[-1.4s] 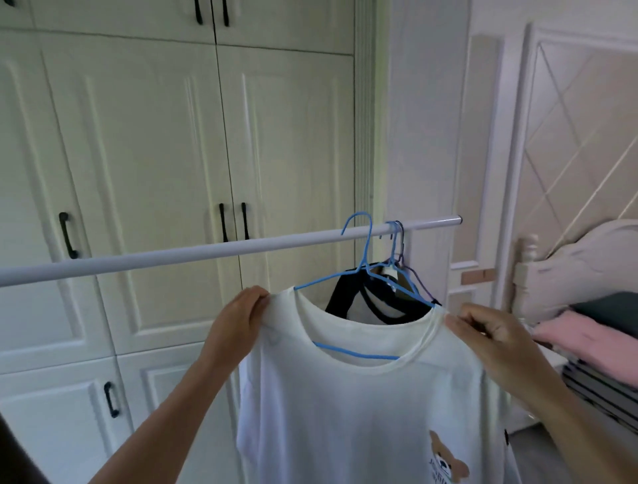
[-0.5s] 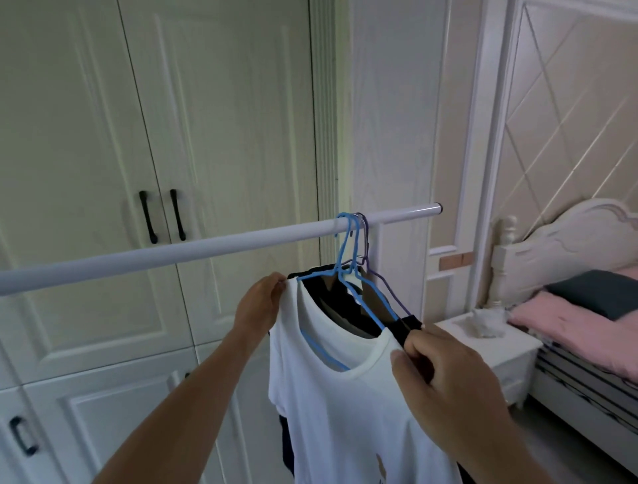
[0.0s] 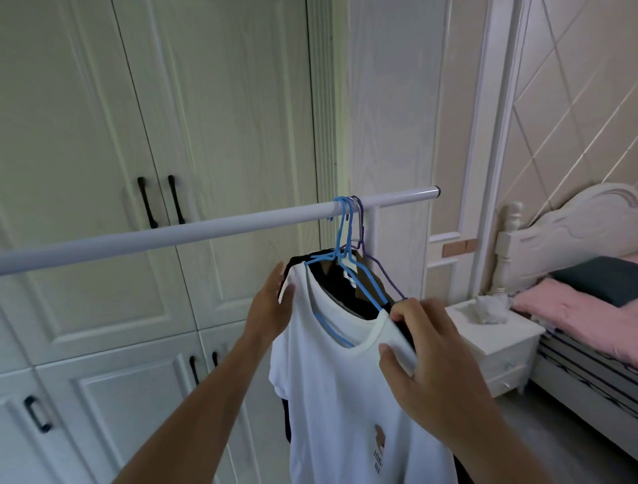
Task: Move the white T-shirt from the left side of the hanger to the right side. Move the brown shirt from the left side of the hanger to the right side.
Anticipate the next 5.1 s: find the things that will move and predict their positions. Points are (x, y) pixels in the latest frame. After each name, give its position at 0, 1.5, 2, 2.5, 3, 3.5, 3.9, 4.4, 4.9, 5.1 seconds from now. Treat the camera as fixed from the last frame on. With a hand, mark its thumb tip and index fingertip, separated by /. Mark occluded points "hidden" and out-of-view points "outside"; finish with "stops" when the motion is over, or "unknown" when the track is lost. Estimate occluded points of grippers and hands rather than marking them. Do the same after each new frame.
right hand: (386, 351)/(391, 328) outside outside outside outside outside (135, 480)/outside outside (83, 421)/(144, 421) (53, 431)/(131, 419)

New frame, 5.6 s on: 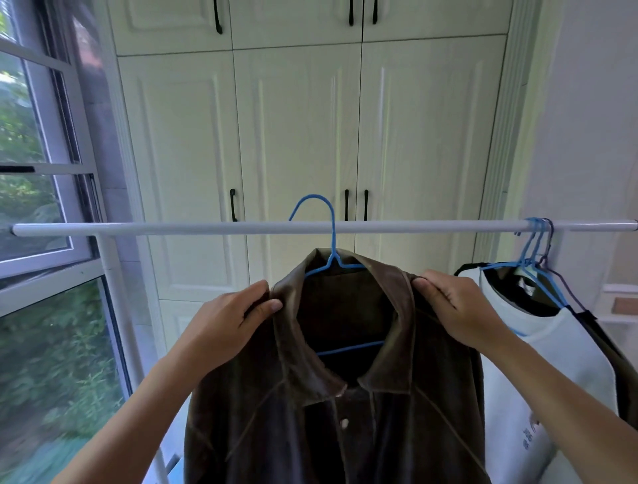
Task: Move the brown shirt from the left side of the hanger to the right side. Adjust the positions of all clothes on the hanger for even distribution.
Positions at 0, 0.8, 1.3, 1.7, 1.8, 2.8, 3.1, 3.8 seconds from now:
white bear-print T-shirt on blue hanger: (533, 399) (533, 399) (533, 399) (533, 399) (533, 399) (533, 399) (533, 399) outside
brown collared shirt on blue hanger: (339, 419) (353, 407) (394, 389) (451, 362) (462, 358) (510, 343) (505, 331) (514, 336)
left hand: (276, 301)/(252, 312) (260, 290)/(251, 309) (334, 272)/(328, 285) (387, 257)/(383, 266) (399, 254)/(394, 264) (446, 273)/(448, 274) (567, 337)/(536, 347) (511, 326)/(507, 345)
right hand: (418, 278)/(423, 300) (442, 280)/(432, 303) (496, 318)/(531, 345) (547, 313)/(576, 338) (551, 308)/(580, 338) (559, 338)/(561, 353) (588, 395)/(573, 372) (554, 327)/(565, 330)

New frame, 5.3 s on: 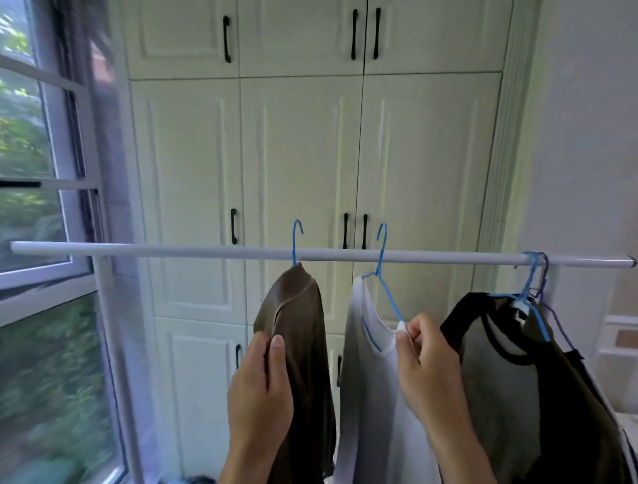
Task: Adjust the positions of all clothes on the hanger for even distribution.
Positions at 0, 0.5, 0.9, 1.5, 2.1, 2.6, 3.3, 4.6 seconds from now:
white bear-print T-shirt on blue hanger: (377, 404) (281, 415) (238, 420) (243, 423) (252, 413) (250, 420) (258, 392) (258, 392)
brown collared shirt on blue hanger: (301, 384) (176, 405) (110, 417) (137, 412) (148, 407) (133, 411) (167, 382) (167, 382)
gray T-shirt with black sleeves on blue hanger: (508, 399) (508, 399) (508, 399) (508, 399) (508, 399) (508, 399) (508, 399) (484, 430)
olive-brown jacket on metal hanger: (593, 424) (593, 424) (593, 424) (593, 424) (593, 424) (593, 424) (593, 424) (603, 393)
left hand: (274, 340)/(274, 368) (158, 349)/(153, 387) (93, 359)/(86, 392) (115, 361)/(108, 393) (139, 384)/(116, 411) (127, 393)/(101, 413) (383, 388)/(377, 402) (522, 345)/(527, 371)
right hand: (401, 332)/(411, 349) (306, 335)/(313, 354) (259, 341)/(260, 356) (249, 349)/(250, 363) (241, 397)/(243, 409) (228, 422)/(241, 432) (483, 411)/(480, 426) (563, 398)/(571, 378)

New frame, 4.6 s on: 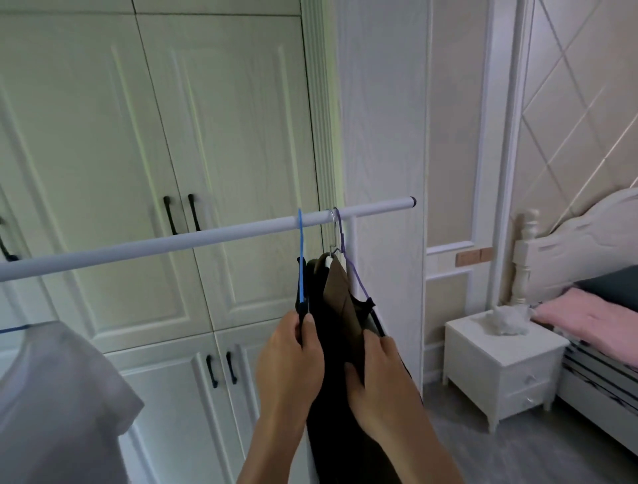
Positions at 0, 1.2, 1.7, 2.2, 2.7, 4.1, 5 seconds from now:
white bear-print T-shirt on blue hanger: (55, 424) (55, 424) (55, 424) (55, 424) (55, 424) (55, 424) outside
gray T-shirt with black sleeves on blue hanger: (314, 399) (142, 359) (96, 388) (111, 396) (92, 434) stops
olive-brown jacket on metal hanger: (344, 354) (195, 380) (164, 398) (182, 393) (188, 387) stops
left hand: (305, 314)/(306, 342) (106, 369)/(79, 415) (52, 400)/(25, 448) (51, 410)/(19, 461) outside outside outside
right hand: (345, 357)/(356, 332) (205, 397)/(208, 386) (169, 417)/(185, 402) (171, 429)/(191, 416) (164, 416)/(191, 382) outside outside

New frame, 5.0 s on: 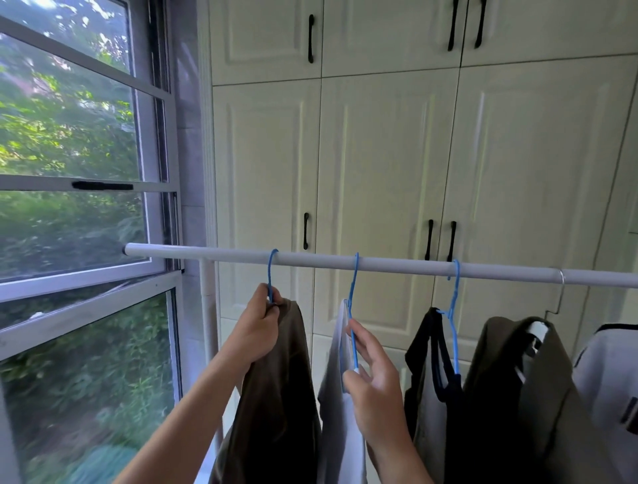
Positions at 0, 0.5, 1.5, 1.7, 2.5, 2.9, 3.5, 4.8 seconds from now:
white bear-print T-shirt on blue hanger: (339, 419) (336, 423) (367, 429) stops
brown collared shirt on blue hanger: (274, 404) (264, 409) (296, 422) stops
olive-brown jacket on metal hanger: (523, 419) (523, 419) (523, 419) (523, 419) (553, 451) (549, 432) (517, 401) (524, 451)
gray lettered T-shirt on purple hanger: (613, 404) (613, 404) (613, 404) (613, 404) outside outside (629, 446) outside
left hand: (268, 307)/(278, 304) (267, 319)/(278, 306) (275, 329)/(267, 303) (355, 344)/(324, 305) (606, 422)/(572, 361) (613, 441)/(577, 351) (607, 442)/(580, 355) (331, 410)/(300, 369)
right hand: (353, 379)/(345, 324) (349, 384)/(346, 329) (380, 430)/(397, 336) outside/(562, 420) outside outside outside (566, 450)/(580, 372)

